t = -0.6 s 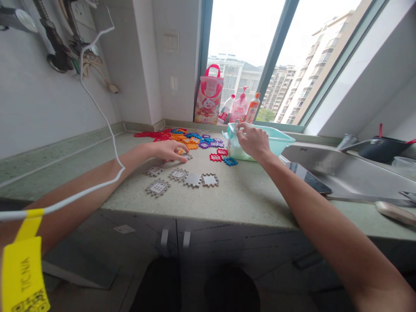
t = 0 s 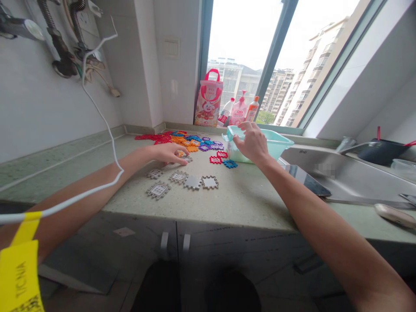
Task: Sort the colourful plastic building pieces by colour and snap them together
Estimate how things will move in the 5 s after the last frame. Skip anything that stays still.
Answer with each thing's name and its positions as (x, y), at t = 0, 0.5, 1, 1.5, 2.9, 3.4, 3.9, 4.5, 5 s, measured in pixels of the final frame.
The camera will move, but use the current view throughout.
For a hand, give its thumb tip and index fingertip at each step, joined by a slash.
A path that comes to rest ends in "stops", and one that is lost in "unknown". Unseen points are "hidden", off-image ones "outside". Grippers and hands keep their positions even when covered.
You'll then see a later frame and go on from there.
grey piece with dark toothed edge: (209, 182) (209, 182) (209, 182) (209, 172) (206, 169) (207, 168) (232, 131) hidden hidden
small grey toothed piece: (188, 159) (188, 159) (188, 159) (188, 158) (203, 168) (204, 168) (231, 130) hidden hidden
left hand: (187, 165)/(187, 157) (187, 165)/(189, 156) (187, 166)/(190, 158) (187, 166)/(186, 155) (193, 161)/(186, 162) (180, 153)/(172, 151) (177, 156)/(167, 155) stops
right hand: (236, 136)/(237, 128) (219, 152)/(211, 147) (206, 175)/(205, 172) (210, 176)/(205, 169) (208, 174)/(204, 168) (208, 175)/(204, 168) (229, 135)/(230, 128) (237, 132)/(239, 134) (238, 133)/(240, 136)

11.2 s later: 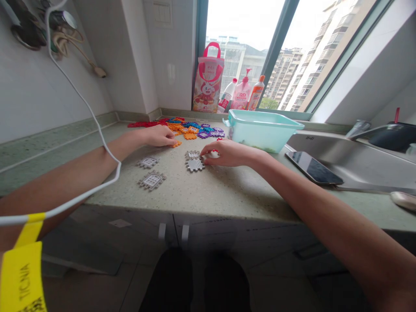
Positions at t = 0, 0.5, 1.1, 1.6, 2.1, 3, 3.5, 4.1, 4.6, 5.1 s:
plain grey square toothed piece: (194, 165) (194, 165) (194, 165) (204, 159) (192, 167) (195, 166) (194, 167) (187, 150) (197, 156) (251, 101)
grey patterned toothed piece: (192, 155) (192, 155) (192, 156) (203, 151) (189, 156) (190, 156) (183, 153) stops
left hand: (176, 145)/(168, 146) (176, 145)/(167, 146) (176, 145)/(167, 146) (176, 145)/(166, 146) (176, 145)/(168, 146) (194, 155)/(182, 154) (181, 143)/(166, 145) (171, 144)/(163, 148) stops
right hand: (206, 161)/(201, 159) (206, 161)/(201, 158) (206, 160)/(199, 159) (213, 154)/(210, 156) (196, 170)/(192, 161) (199, 166)/(201, 167) (200, 174)/(199, 167) (194, 153)/(191, 148) (200, 163)/(194, 156) (250, 107)/(252, 103)

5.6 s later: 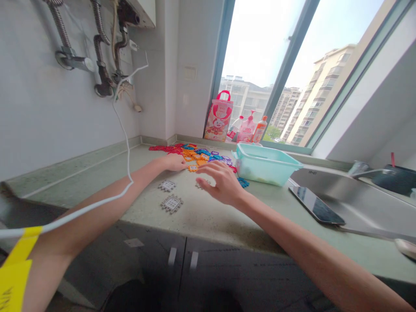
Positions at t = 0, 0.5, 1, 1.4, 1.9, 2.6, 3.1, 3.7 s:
grey patterned toothed piece: (200, 185) (200, 185) (200, 185) (227, 180) (216, 186) (213, 186) (213, 188) (259, 145)
large grey lattice toothed piece: (172, 204) (187, 198) (214, 193) (214, 193) (214, 193) (214, 193) (219, 191) (263, 147)
small grey lattice toothed piece: (167, 185) (180, 187) (200, 183) (200, 183) (201, 179) (208, 169) (212, 185) (260, 143)
left hand: (188, 168)/(181, 171) (186, 167)/(177, 170) (196, 167)/(184, 168) (194, 187)/(198, 179) (199, 183)/(198, 176) (206, 175)/(202, 168) (209, 186)/(208, 178) (202, 165)/(198, 168)
right hand: (198, 181)/(196, 177) (181, 202)/(175, 188) (217, 182)/(213, 177) (225, 185)/(218, 181) (215, 192)/(208, 185) (219, 174)/(221, 176) (214, 196)/(214, 185) (258, 148)/(260, 144)

